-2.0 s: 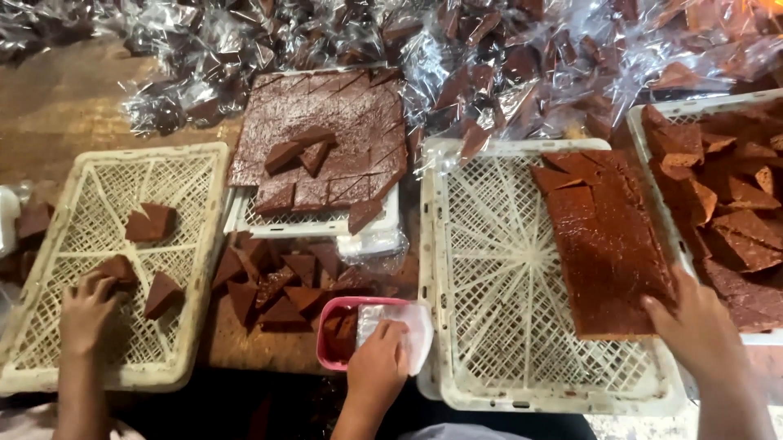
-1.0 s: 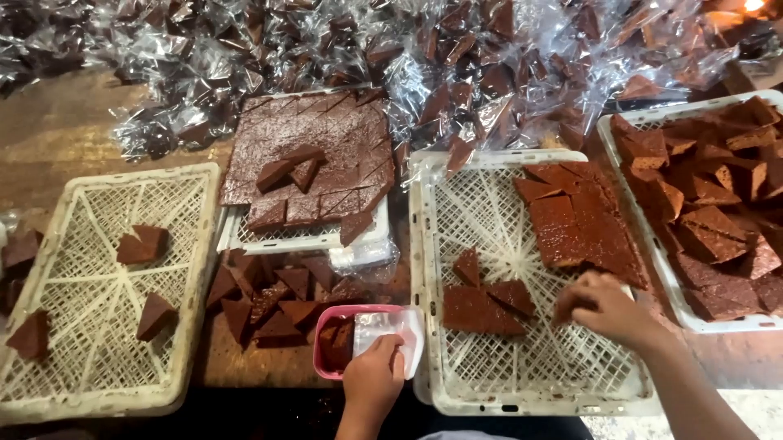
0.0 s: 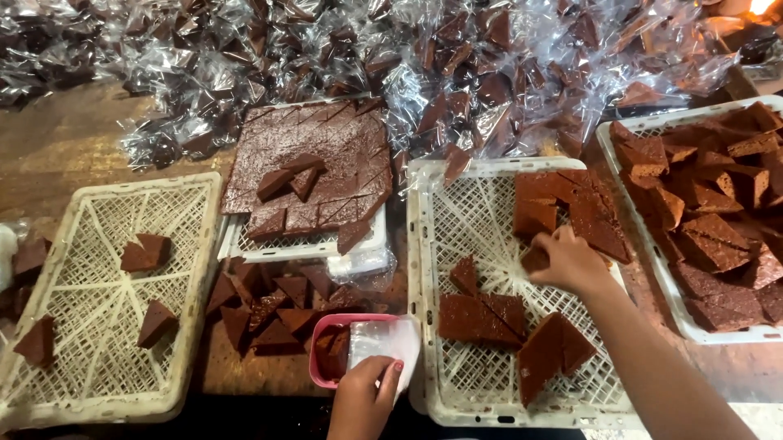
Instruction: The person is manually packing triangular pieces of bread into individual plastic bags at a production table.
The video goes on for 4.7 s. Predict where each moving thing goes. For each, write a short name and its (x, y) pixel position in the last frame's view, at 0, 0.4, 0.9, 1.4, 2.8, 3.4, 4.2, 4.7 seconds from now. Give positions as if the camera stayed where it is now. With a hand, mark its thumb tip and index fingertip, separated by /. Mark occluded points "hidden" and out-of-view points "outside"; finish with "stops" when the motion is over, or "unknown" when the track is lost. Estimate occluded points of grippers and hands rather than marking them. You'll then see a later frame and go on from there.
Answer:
triangular bread piece: (538, 258) (569, 251) (484, 310) (486, 324) hidden hidden hidden hidden
triangular bread piece: (507, 312) (507, 312) hidden hidden (506, 308) (483, 338) hidden hidden
triangular bread piece: hidden hidden hidden hidden hidden hidden (508, 298) (451, 339)
clear plastic bag: (388, 346) (389, 349) (388, 348) (483, 327) hidden hidden hidden hidden
clear plastic bag: hidden hidden hidden hidden (387, 352) (489, 362) hidden hidden
clear plastic bag: hidden hidden hidden hidden hidden hidden (387, 356) (445, 351)
left hand: (397, 366)/(398, 370) (385, 371)/(392, 362) (417, 375)/(426, 330) (424, 378)/(434, 367) (407, 369)/(413, 358) (460, 379)/(474, 365) (390, 362)/(397, 352) (468, 396)/(485, 368)
right hand: (529, 280)/(535, 247) (577, 250)/(582, 241) (507, 329)/(498, 318) (511, 331)/(485, 315) (503, 318)/(515, 300) (497, 336)/(472, 310) (526, 321)/(513, 294) (469, 327)/(446, 325)

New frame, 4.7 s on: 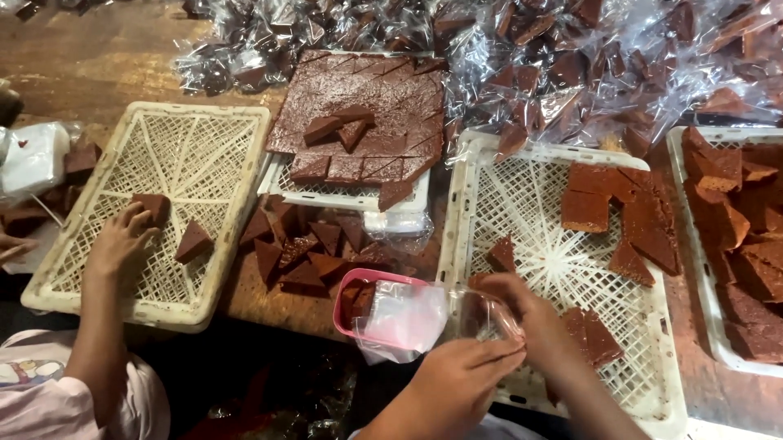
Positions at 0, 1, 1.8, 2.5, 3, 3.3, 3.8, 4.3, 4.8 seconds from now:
triangular bread piece: (499, 296) (509, 298) (458, 291) hidden hidden hidden hidden hidden hidden
triangular bread piece: hidden hidden (573, 335) (499, 305) (478, 307) hidden hidden hidden hidden
small triangular bread piece: (502, 254) (502, 254) (502, 254) (502, 254) (502, 254) (502, 254) (476, 297) (517, 227) hidden
triangular bread piece: (595, 339) (595, 339) (595, 339) (595, 339) (595, 339) (595, 339) (595, 339) (588, 320) (582, 306)
clear plastic bag: hidden (419, 303) (458, 301) hidden hidden hidden hidden hidden hidden
clear plastic bag: hidden hidden hidden (417, 310) (471, 312) hidden hidden hidden hidden
clear plastic bag: hidden hidden hidden hidden hidden (415, 310) (433, 307) (525, 247) hidden
left hand: (496, 363)/(521, 340) (438, 297)/(433, 299) (467, 346)/(493, 306) (419, 329)/(424, 322) (491, 376)/(516, 348) (432, 352)/(428, 343) (434, 329)/(447, 288) (452, 338)/(454, 327) (425, 323)/(426, 318)
right hand: (508, 299)/(483, 294) (510, 323)/(519, 292) (475, 324)/(471, 301) (498, 326)/(490, 307) (493, 320)/(484, 285) (521, 256)/(518, 217) (473, 318)/(468, 283) (565, 296)/(550, 269) (568, 334)/(583, 309)

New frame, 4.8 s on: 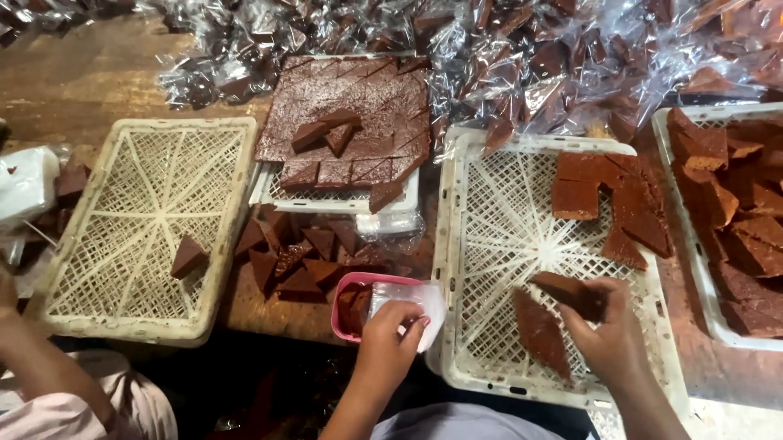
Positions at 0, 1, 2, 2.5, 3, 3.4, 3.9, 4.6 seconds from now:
triangular bread piece: (541, 332) (517, 321) hidden hidden hidden hidden hidden hidden
triangular bread piece: hidden hidden (525, 318) (473, 327) (459, 304) (531, 307) hidden hidden
triangular bread piece: (623, 248) (623, 248) (623, 248) (623, 248) (623, 248) (623, 248) (620, 242) (461, 309)
triangular bread piece: hidden hidden hidden (652, 231) (652, 231) (652, 231) (639, 220) (556, 275)
clear plastic bag: hidden hidden (411, 308) (412, 310) (433, 306) (534, 318) hidden hidden
clear plastic bag: hidden hidden hidden hidden hidden hidden (411, 308) (424, 297)
left hand: (420, 321)/(421, 316) (424, 337)/(429, 335) (427, 341)/(421, 338) (427, 336)/(436, 297) (490, 349)/(503, 310) (459, 345)/(473, 323) (406, 313)/(405, 315) (442, 319)/(462, 276)
right hand: (561, 321)/(574, 296) (520, 336)/(513, 318) (531, 321)/(534, 275) (485, 336)/(467, 324) (487, 338)/(491, 304) (550, 311)/(529, 293) (625, 251)/(643, 237) (491, 338)/(468, 308)

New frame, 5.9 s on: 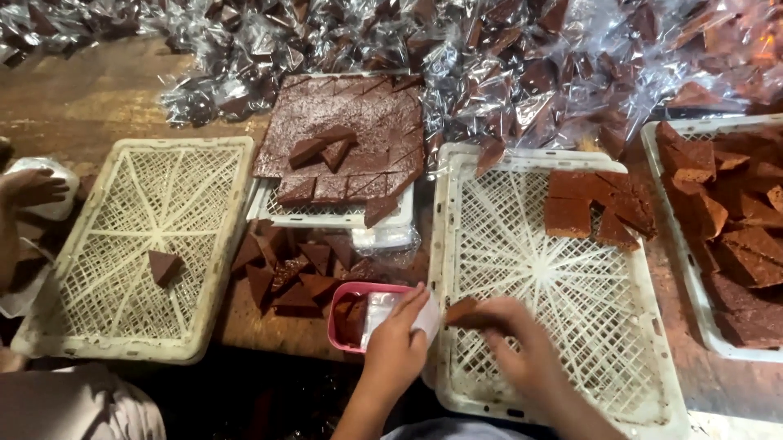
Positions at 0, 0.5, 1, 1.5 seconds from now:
scored brown bread slab: (587, 202) (587, 202) (578, 208) (540, 286)
clear plastic bag: (418, 317) (519, 188) hidden hidden
left hand: (414, 334)/(430, 295) (510, 391)/(514, 353) (524, 397)/(523, 363) (521, 396)/(521, 371)
right hand: (487, 333)/(472, 311) (554, 245)/(553, 215) (561, 190)/(580, 174) (499, 268)/(499, 251)

